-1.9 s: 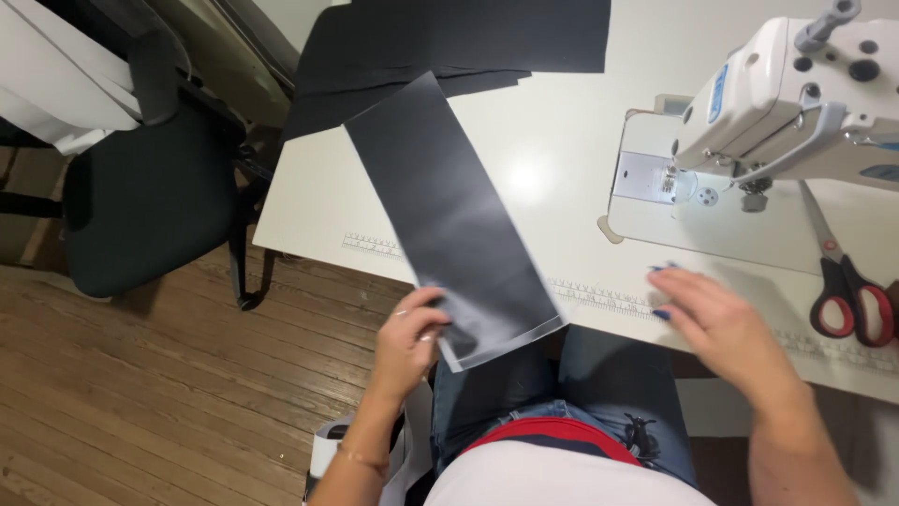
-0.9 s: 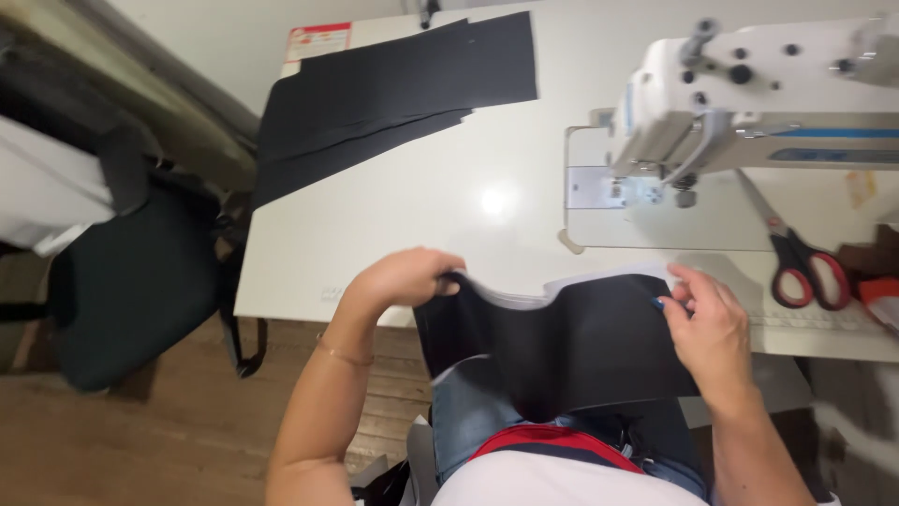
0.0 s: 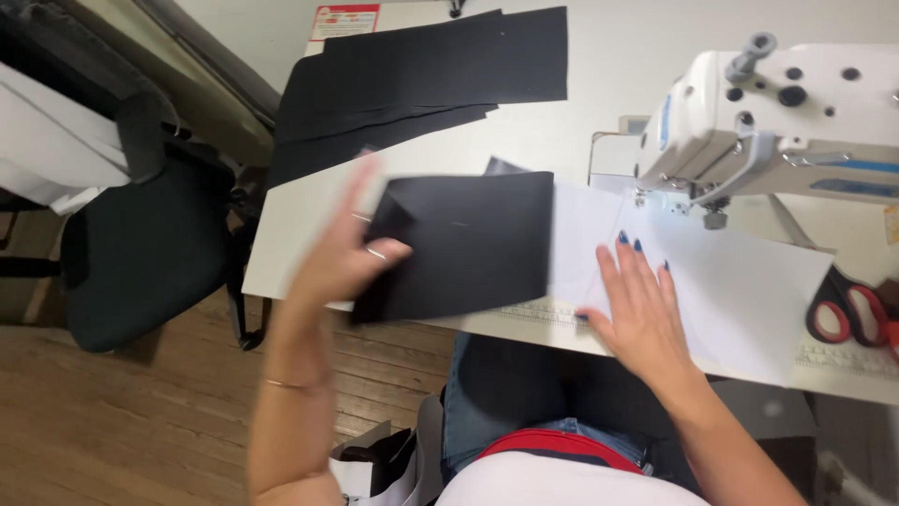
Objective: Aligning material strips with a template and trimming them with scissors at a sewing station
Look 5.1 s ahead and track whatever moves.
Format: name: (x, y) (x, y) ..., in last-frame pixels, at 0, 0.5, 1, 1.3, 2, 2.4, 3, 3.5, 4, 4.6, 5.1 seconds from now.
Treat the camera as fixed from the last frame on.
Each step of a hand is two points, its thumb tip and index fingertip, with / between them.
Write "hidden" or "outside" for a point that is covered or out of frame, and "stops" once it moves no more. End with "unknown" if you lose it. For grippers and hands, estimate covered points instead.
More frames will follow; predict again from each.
black and white fabric strip with eyelets: (562, 256) (542, 275) (591, 299) (641, 308) (629, 294) (649, 275) (647, 263) (646, 255) stops
left hand: (406, 246)/(376, 155) (389, 209)/(384, 164) (612, 333)/(619, 280) (647, 328)/(643, 277) (626, 310)/(621, 259) (636, 297)/(638, 245) (654, 288)/(653, 229) (652, 278)/(649, 222) (644, 277)/(648, 220) (643, 280)/(647, 221) (641, 276)/(634, 217)
right hand: (580, 308)/(597, 252) (634, 376)/(624, 307) (797, 359)/(763, 302) (775, 339)/(725, 313) (892, 371)/(852, 323) (635, 287)/(634, 243) (661, 264)/(665, 219) (656, 256)/(663, 212) (655, 255)/(661, 210) (657, 256)/(664, 215) (661, 255)/(677, 215)

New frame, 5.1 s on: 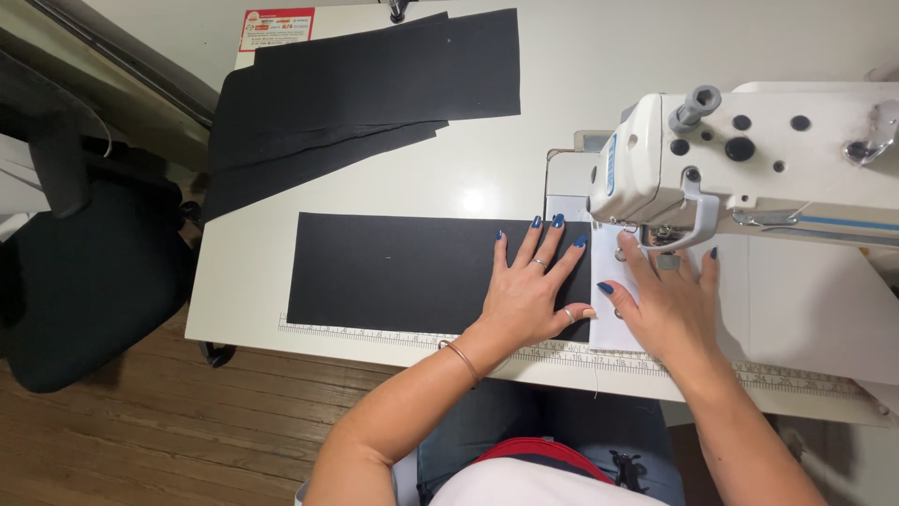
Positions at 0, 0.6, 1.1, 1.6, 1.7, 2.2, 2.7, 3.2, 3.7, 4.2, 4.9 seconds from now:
black and white fabric strip with eyelets: (593, 282) (591, 277) (589, 277) (590, 279) (592, 280) (596, 276) (589, 260) (590, 237) (589, 222) (590, 196) (589, 170)
left hand: (592, 310)/(583, 247) (591, 306)/(592, 249) (588, 305)/(590, 249) (590, 307)/(592, 251) (591, 309)/(592, 253) (591, 307)/(587, 251) (575, 279)/(567, 221) (575, 251)/(563, 196) (572, 222)/(563, 179) (571, 200)/(565, 158) (588, 200)/(599, 168)

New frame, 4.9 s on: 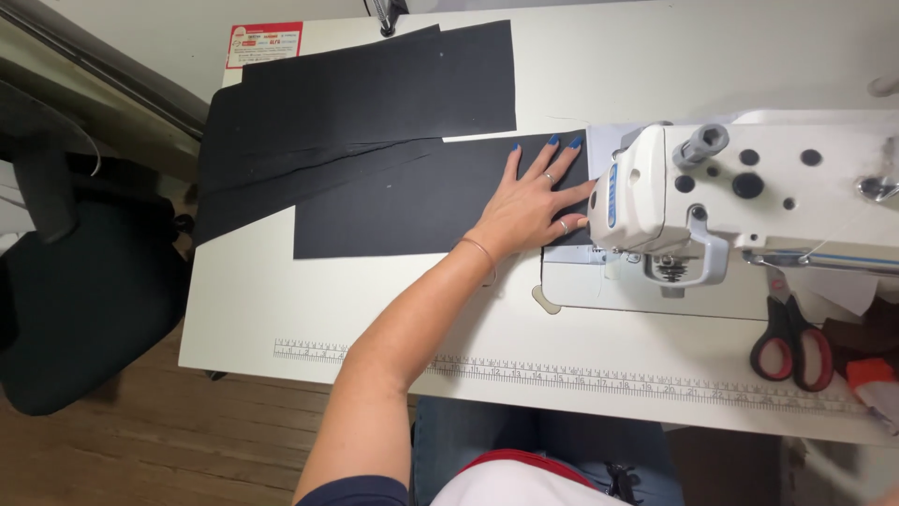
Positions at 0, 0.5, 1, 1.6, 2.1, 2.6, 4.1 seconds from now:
black and white fabric strip with eyelets: (586, 190) (586, 181) (581, 181) (533, 200) (494, 224) (481, 227) (471, 224)
scissors with red and black handles: (784, 315) (784, 315) (784, 315) (773, 313) (777, 322) (594, 404) (527, 280)
left hand: (586, 220)/(596, 187) (580, 216)/(593, 182) (596, 152)/(561, 115) (506, 174)/(478, 179) (468, 219)/(463, 198) (431, 200)/(417, 227) (418, 226)/(417, 222)

